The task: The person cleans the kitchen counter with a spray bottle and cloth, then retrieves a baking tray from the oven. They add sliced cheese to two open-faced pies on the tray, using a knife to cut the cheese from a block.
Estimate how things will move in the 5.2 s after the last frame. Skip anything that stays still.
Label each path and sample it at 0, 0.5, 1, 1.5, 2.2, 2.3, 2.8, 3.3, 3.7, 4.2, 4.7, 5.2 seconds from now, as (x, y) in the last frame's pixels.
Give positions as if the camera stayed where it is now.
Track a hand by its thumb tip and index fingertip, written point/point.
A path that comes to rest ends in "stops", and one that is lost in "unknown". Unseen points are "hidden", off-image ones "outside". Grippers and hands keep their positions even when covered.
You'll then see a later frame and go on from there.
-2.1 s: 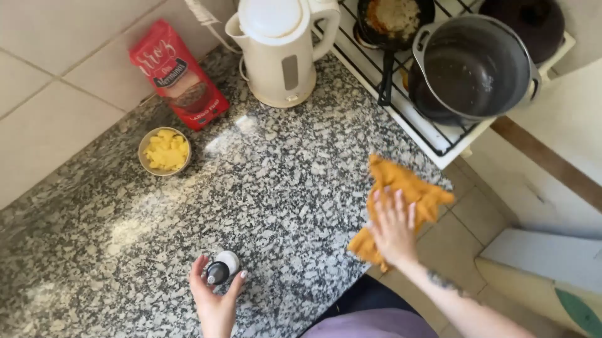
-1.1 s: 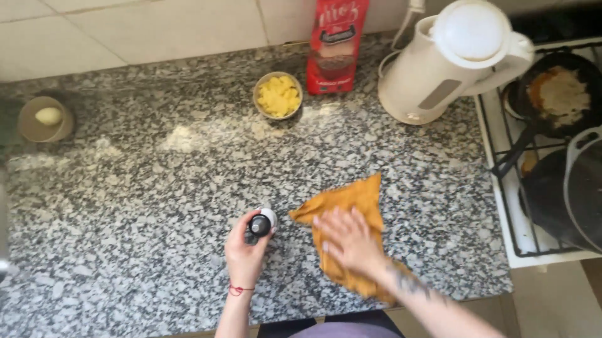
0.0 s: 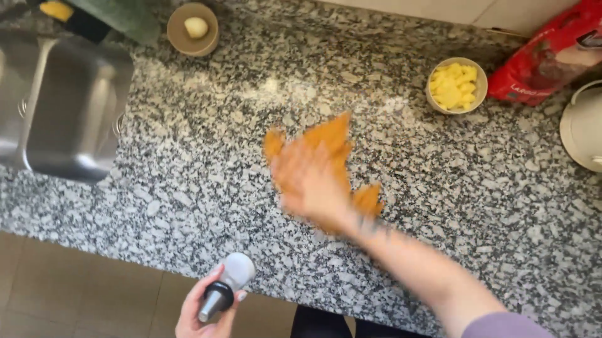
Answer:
orange cloth: (322, 169) (363, 116) (276, 249) (285, 89) (277, 167) (327, 123) (359, 253) (595, 246) (556, 319) (475, 269) (492, 299) outside
clear shaker bottle with black top: (226, 286) (203, 301) (185, 285) (159, 300) (171, 286) (194, 278) (337, 234) (446, 229) (456, 259) (470, 254) (536, 304) (559, 311)
left hand: (243, 291)/(220, 275) (223, 305)/(198, 291) (208, 290)/(181, 274) (186, 302)/(162, 288) (192, 289)/(169, 273) (210, 281)/(189, 264) (328, 242)/(317, 216) (423, 233)/(424, 207) (432, 259)/(431, 230) (470, 262)/(454, 224) (518, 305)/(518, 276) (525, 307)/(553, 274)
right hand: (292, 174)/(288, 135) (326, 104)/(323, 82) (251, 286)/(232, 273) (249, 82)/(247, 57) (258, 150)/(239, 157) (314, 117)/(308, 98) (337, 256)/(322, 234) (582, 222)/(591, 200) (530, 295)/(555, 276) (490, 279)/(496, 222) (466, 321)/(481, 258) outside/(573, 285)

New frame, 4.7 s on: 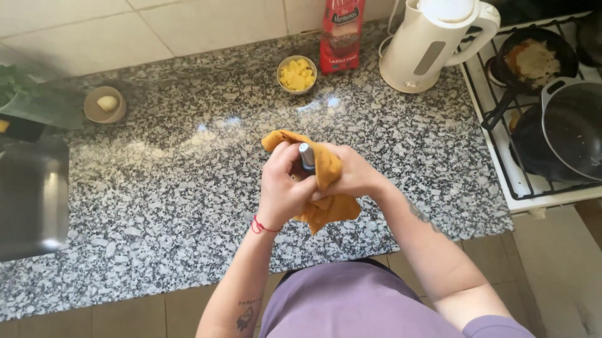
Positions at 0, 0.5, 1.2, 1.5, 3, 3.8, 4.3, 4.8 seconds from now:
orange cloth: (322, 183) (331, 144) (323, 152) (321, 168) (495, 250) (532, 261) (504, 204) (513, 257)
clear shaker bottle with black top: (306, 160) (321, 159) (305, 156) (312, 160) (278, 119) stops
oven door: hidden hidden hidden hidden (600, 230) (530, 209) (537, 239) (486, 247)
left hand: (320, 173)/(310, 155) (330, 174)/(323, 144) (318, 163)/(308, 138) (321, 168)/(309, 140) (450, 234)/(449, 215) (522, 263)/(493, 237) (488, 220)/(497, 209) (507, 274)/(506, 268)
right hand: (310, 203)/(306, 161) (348, 120)/(312, 139) (317, 152)/(296, 141) (319, 120)/(297, 138) (547, 259)/(500, 231) (509, 216)/(488, 215) (500, 258)/(488, 253) (480, 304)/(470, 300)

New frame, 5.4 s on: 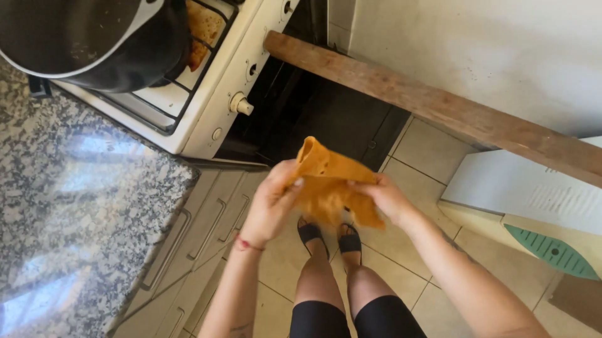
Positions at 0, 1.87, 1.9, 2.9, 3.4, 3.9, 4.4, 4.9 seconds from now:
orange cloth: (331, 186) (398, 220) (403, 233) (273, 287) (211, 275) (196, 233) outside (300, 317)
black baking tray with pies: hidden (350, 146) (351, 156) (169, 258) (89, 236) stops
large folded calzone: hidden (394, 155) (396, 165) (216, 230) (118, 195) stops
left hand: (302, 181)/(310, 168) outside/(267, 332) outside outside outside outside outside (257, 310)/(266, 289)
right hand: (346, 187)/(345, 182) (397, 229)/(407, 210) (402, 241)/(412, 222) (275, 288)/(270, 273) (207, 277)/(219, 263) (195, 230)/(207, 220) outside/(244, 301) (311, 312)/(299, 288)

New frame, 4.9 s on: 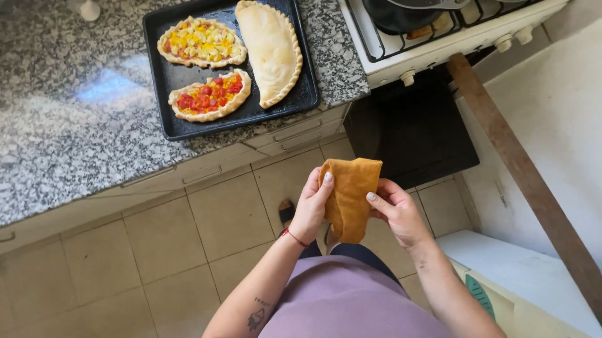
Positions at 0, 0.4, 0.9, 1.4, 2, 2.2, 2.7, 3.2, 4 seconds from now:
orange cloth: (350, 195) (353, 203) (295, 216) (295, 198) (359, 186) (375, 191) (367, 199) (312, 191) (163, 187)
left hand: (328, 175)/(335, 171) (340, 173)/(348, 173) (279, 191)/(290, 187) (279, 172)/(288, 171) (356, 158)/(361, 162) (373, 163)/(379, 171) (369, 173)/(373, 180) (304, 167)/(310, 159) (140, 178)/(147, 169)
right hand: (365, 194)/(363, 180) (377, 190)/(373, 183) (390, 250)/(375, 230) (395, 269)/(354, 262) (396, 203)/(389, 191) (395, 225)/(391, 222) (491, 235)/(497, 232) (420, 180)/(421, 173) (272, 108)/(261, 106)

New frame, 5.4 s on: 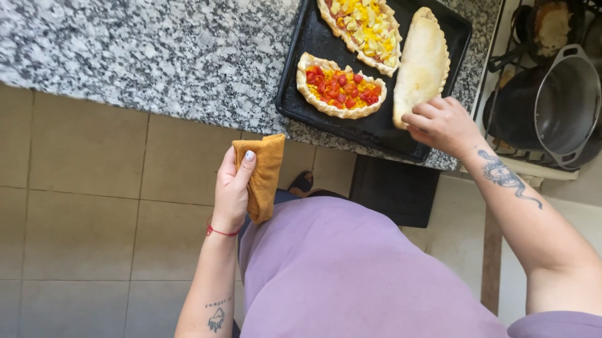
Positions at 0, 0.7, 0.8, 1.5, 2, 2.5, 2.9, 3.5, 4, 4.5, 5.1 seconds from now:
orange cloth: (263, 174) (319, 170) (349, 176) (470, 286) (483, 316) (475, 262) (492, 273) (467, 281) (464, 282) (455, 283) (398, 230)
left hand: (247, 155)/(250, 143) (313, 140)/(321, 146) (354, 149)/(356, 159) (465, 284)/(462, 281) (485, 307)/(480, 308) (491, 244)/(488, 243) (504, 266)/(495, 259) (480, 278)/(474, 275) (464, 268)/(456, 271) (473, 273)/(463, 274) (400, 220)/(398, 216)
right hand: (407, 125)/(409, 119) (411, 183)/(408, 186) (414, 201)/(412, 203) (446, 306)/(477, 293) (477, 337)/(469, 325) outside (507, 304)/(514, 277) (463, 287)/(465, 282) (465, 289)/(474, 277) (441, 301)/(444, 281) (361, 238)/(346, 233)

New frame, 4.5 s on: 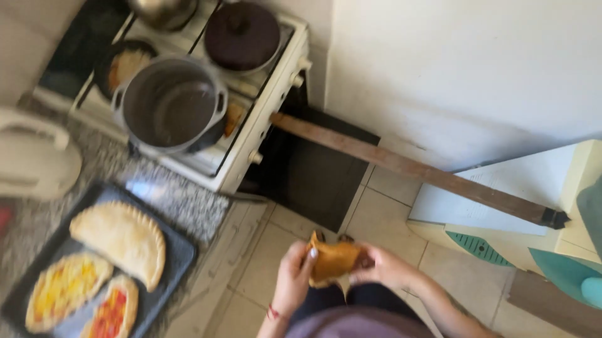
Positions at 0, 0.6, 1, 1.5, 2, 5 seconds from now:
orange cloth: (333, 260) (320, 232) (300, 205) (309, 135) (283, 165) outside
oven door: (318, 169) (318, 169) (322, 168) (324, 111) (308, 103) (472, 273)
left hand: (314, 251)/(312, 261) (305, 231)/(307, 226) (281, 201)/(285, 194) (281, 139)/(288, 126) (255, 159)/(259, 156) outside
right hand: (351, 281)/(345, 252) (365, 222)/(358, 232) (358, 197)/(343, 206) (324, 201)/(307, 213) (292, 138)/(259, 157) unknown

